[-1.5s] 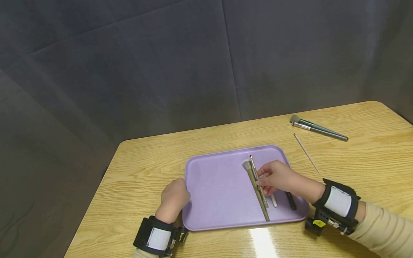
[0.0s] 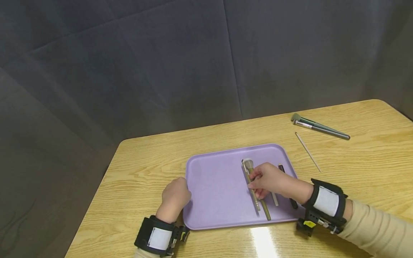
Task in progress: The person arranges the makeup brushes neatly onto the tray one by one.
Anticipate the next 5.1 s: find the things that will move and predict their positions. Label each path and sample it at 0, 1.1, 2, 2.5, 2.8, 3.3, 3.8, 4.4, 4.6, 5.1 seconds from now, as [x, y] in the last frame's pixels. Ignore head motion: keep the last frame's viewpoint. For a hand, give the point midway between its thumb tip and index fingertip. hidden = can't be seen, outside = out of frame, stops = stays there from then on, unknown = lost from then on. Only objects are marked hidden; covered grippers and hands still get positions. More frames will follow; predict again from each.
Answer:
thin bronze makeup brush: [250, 185] [238, 190] stops
right hand: [247, 181] [235, 184] [237, 187] [240, 184] [247, 174] [260, 167] [270, 167] [276, 165] [278, 164] [283, 163]

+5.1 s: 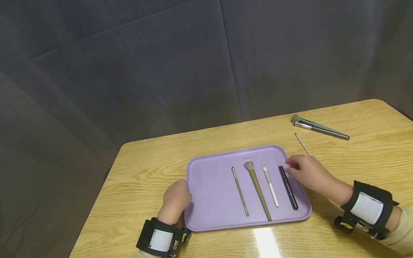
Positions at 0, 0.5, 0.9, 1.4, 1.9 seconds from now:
right hand: [283, 164] [289, 162] [296, 157] [303, 156] unknown

